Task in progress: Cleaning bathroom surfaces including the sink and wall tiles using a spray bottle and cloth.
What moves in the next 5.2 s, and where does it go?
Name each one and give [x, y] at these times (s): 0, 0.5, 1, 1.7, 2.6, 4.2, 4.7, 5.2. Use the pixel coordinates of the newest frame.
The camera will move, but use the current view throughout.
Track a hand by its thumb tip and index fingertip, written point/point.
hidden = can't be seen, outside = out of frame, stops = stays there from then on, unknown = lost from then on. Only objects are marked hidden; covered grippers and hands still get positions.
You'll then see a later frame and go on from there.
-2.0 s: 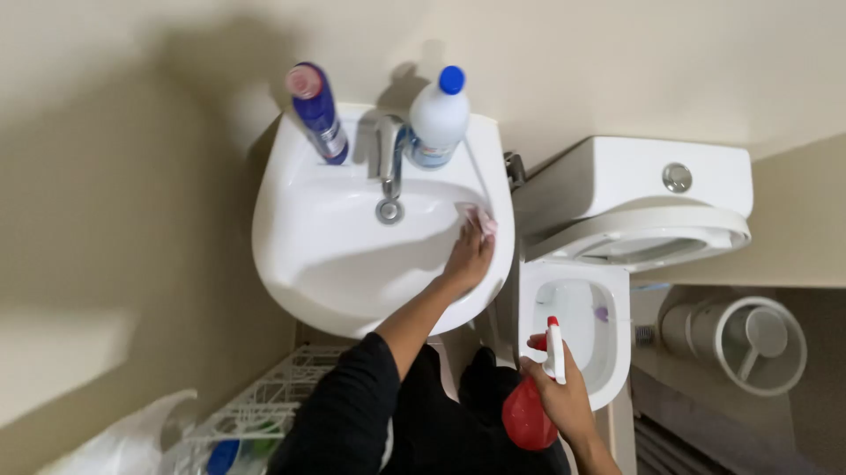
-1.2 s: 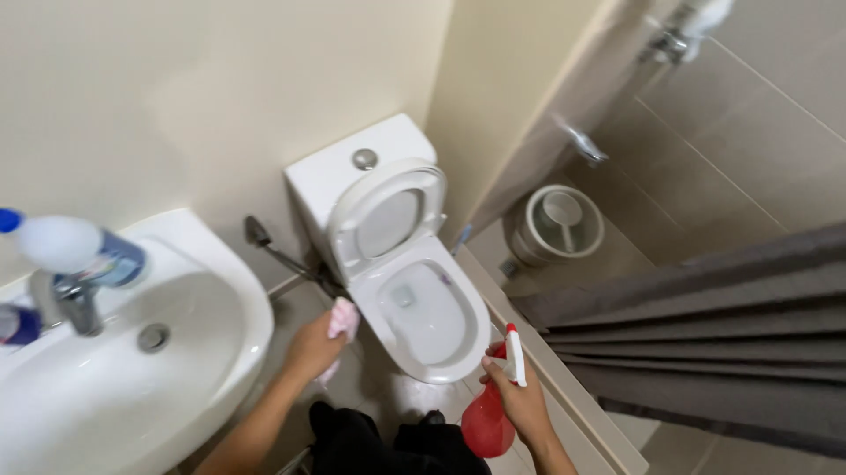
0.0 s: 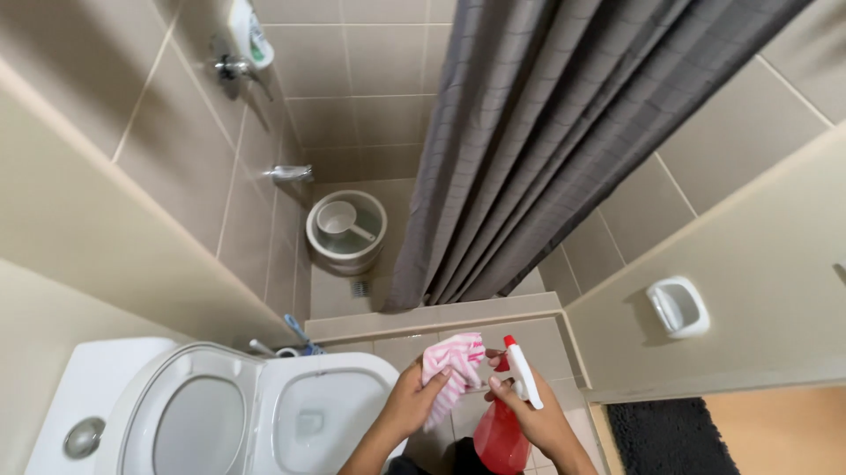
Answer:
red spray bottle with white trigger head: [506, 420] [546, 364] [576, 306] [620, 282] [698, 241] [634, 144] [694, 114] [613, 161]
pink and white striped cloth: [452, 367] [508, 323] [522, 283] [540, 297] [665, 234] [612, 138] [675, 111] [591, 152]
gray shower curtain: [555, 132] [555, 132] [555, 132] [555, 132] [555, 132] hidden hidden outside
left hand: [447, 369]/[455, 363] [519, 325]/[521, 297] [532, 285]/[526, 271] [542, 286]/[538, 280] [701, 269]/[662, 228] [660, 159]/[631, 123] [721, 132]/[687, 107] [640, 159]/[600, 142]
right hand: [494, 380]/[493, 362] [542, 346]/[535, 325] [557, 295]/[539, 261] [609, 261]/[585, 236] [679, 209]/[676, 189] unknown

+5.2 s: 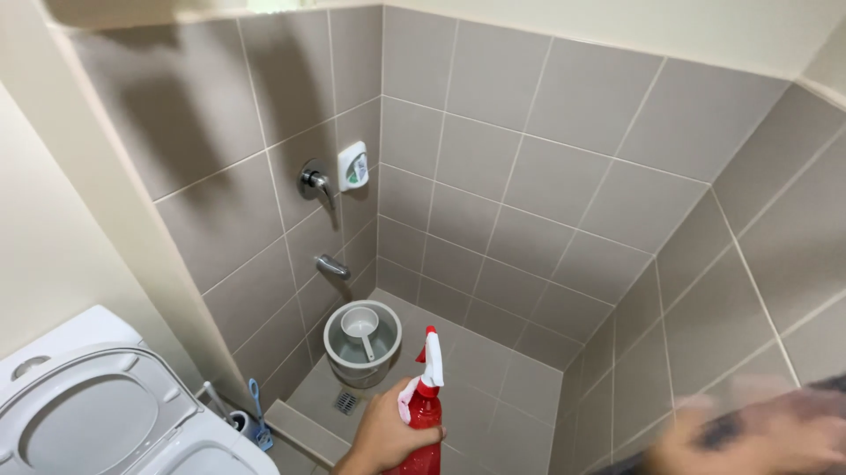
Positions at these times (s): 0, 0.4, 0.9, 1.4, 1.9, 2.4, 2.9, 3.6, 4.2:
red spray bottle with white trigger head: [423, 420] [429, 373] [402, 319] [408, 257] [417, 184] [388, 161] [376, 171] [373, 172] [377, 161]
pink and white striped cloth: [406, 400] [408, 371] [385, 308] [383, 276] [388, 233] [364, 206] [299, 199] [306, 156] [306, 186]
left hand: [442, 433]/[430, 394] [427, 392]/[424, 358] [397, 316]/[398, 297] [394, 270]/[398, 270] [396, 225]/[400, 222] [362, 199]/[365, 197] [296, 194]/[299, 194] [316, 156]/[300, 158] [317, 182]/[317, 189]
right hand: [559, 441]/[590, 389] [415, 387]/[430, 347] [414, 298]/[406, 291] [417, 230]/[405, 238] [409, 192]/[406, 176] [384, 169]/[372, 149] [354, 166]/[345, 161] [357, 171]/[348, 169] [363, 162]/[352, 161]

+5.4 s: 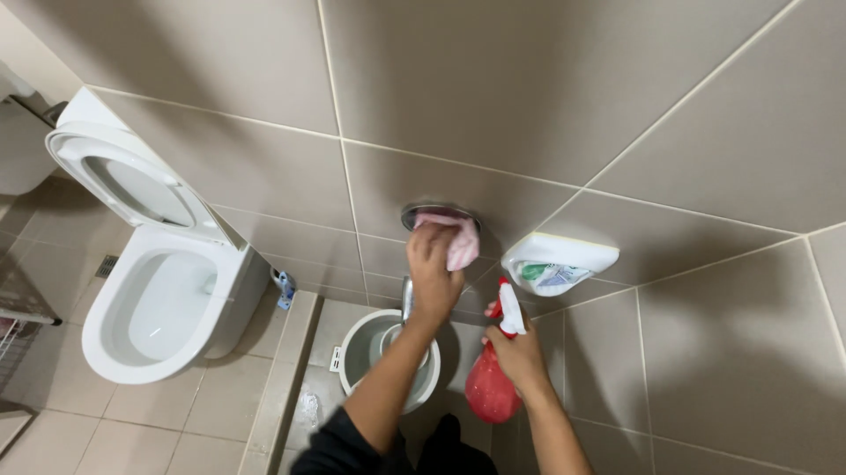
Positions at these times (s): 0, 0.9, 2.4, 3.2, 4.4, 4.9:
red spray bottle with white trigger head: [496, 369] [485, 368] [489, 361] [518, 388] [448, 380] [431, 351]
pink and white striped cloth: [453, 239] [437, 228] [442, 214] [428, 217] [468, 344] [459, 308]
left hand: [460, 260]/[456, 231] [456, 241]/[425, 238] [445, 248]/[458, 217] [450, 248]/[455, 224] [462, 395]/[456, 338] [447, 322]/[428, 281]
right hand: [486, 328]/[490, 304] [474, 334]/[475, 308] [482, 323]/[487, 297] [515, 356]/[519, 329] [474, 367]/[460, 332] [466, 329]/[453, 315]

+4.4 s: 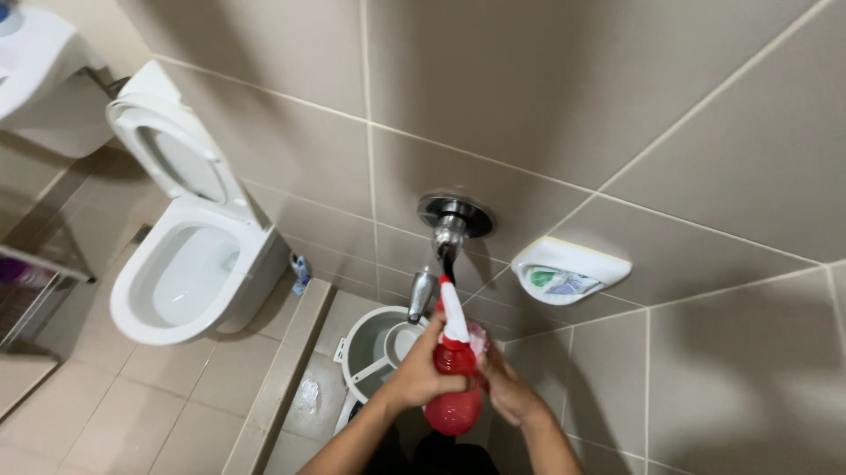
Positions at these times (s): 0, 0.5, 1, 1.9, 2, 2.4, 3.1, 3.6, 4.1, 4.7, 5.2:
red spray bottle with white trigger head: [453, 372] [441, 340] [406, 336] [349, 352] [347, 347] [330, 346] [371, 334] [362, 337] [360, 339] [373, 340] [374, 377]
pink and white striped cloth: [477, 340] [472, 305] [469, 230] [430, 190] [400, 199] [444, 250] [447, 185] [483, 219] [426, 184] [417, 200] [499, 232]
left hand: [466, 388]/[467, 332] [461, 314]/[446, 272] [412, 322]/[407, 269] [356, 336]/[346, 295] [352, 331]/[339, 291] [335, 326]/[321, 290] [378, 327]/[373, 277] [367, 337]/[361, 288] [364, 342]/[362, 291] [379, 346]/[374, 294] [383, 371]/[370, 321]
right hand: [480, 363]/[470, 329] [476, 325]/[465, 311] [466, 239]/[469, 224] [420, 207]/[441, 190] [397, 217]/[400, 192] [442, 256]/[443, 238] [426, 207]/[425, 177] [477, 221]/[497, 215] [402, 211]/[399, 192] [398, 233]/[400, 216] [477, 240]/[502, 225]

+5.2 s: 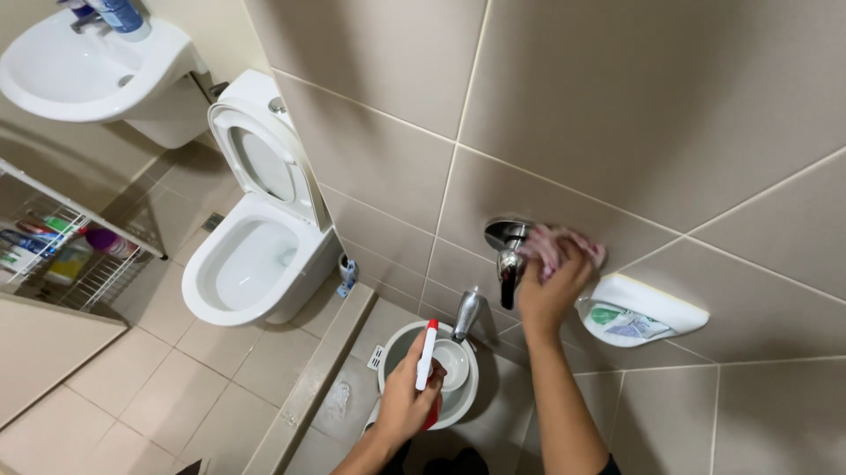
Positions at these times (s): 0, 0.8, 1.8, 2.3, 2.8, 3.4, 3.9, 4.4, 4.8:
red spray bottle with white trigger head: [427, 383] [518, 402] [523, 375] [537, 379] [525, 386] [526, 401] [524, 399] [506, 380] [529, 378]
pink and white striped cloth: [558, 247] [554, 350] [527, 320] [538, 324] [522, 329] [528, 336] [537, 340] [582, 345] [501, 414]
left hand: [435, 378]/[426, 327] [550, 380]/[523, 314] unknown
right hand: [535, 254]/[561, 241] [511, 417]/[510, 355] [513, 346]/[526, 308] [519, 351]/[533, 307] [509, 357]/[513, 321] [508, 358]/[515, 321] [514, 365]/[531, 331] [520, 360]/[543, 322] [543, 373]/[498, 358]

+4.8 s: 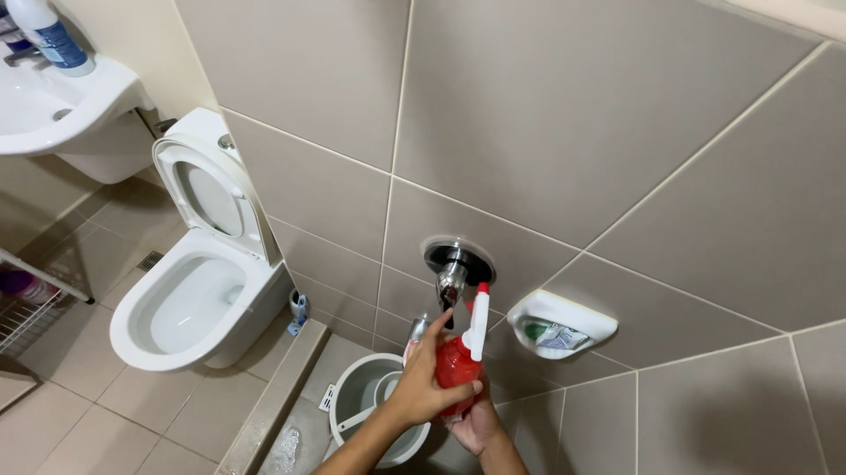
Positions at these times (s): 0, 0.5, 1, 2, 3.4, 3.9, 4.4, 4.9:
red spray bottle with white trigger head: [460, 363] [485, 364] [704, 358] [747, 349] [524, 279] [529, 291] [628, 326] [574, 298]
pink and white striped cloth: [447, 412] [477, 400] outside outside outside outside [751, 259] [653, 217]
left hand: [475, 387]/[447, 309] [521, 332]/[524, 300] [802, 321]/[790, 297] [820, 306]/[816, 275] [562, 229]/[570, 200] [565, 253]/[578, 222] [658, 292]/[674, 256] [594, 266]/[611, 233]
right hand: [484, 370]/[446, 361] [505, 357]/[478, 352] outside outside outside outside [713, 267]/[771, 242] [660, 232]/[698, 200]

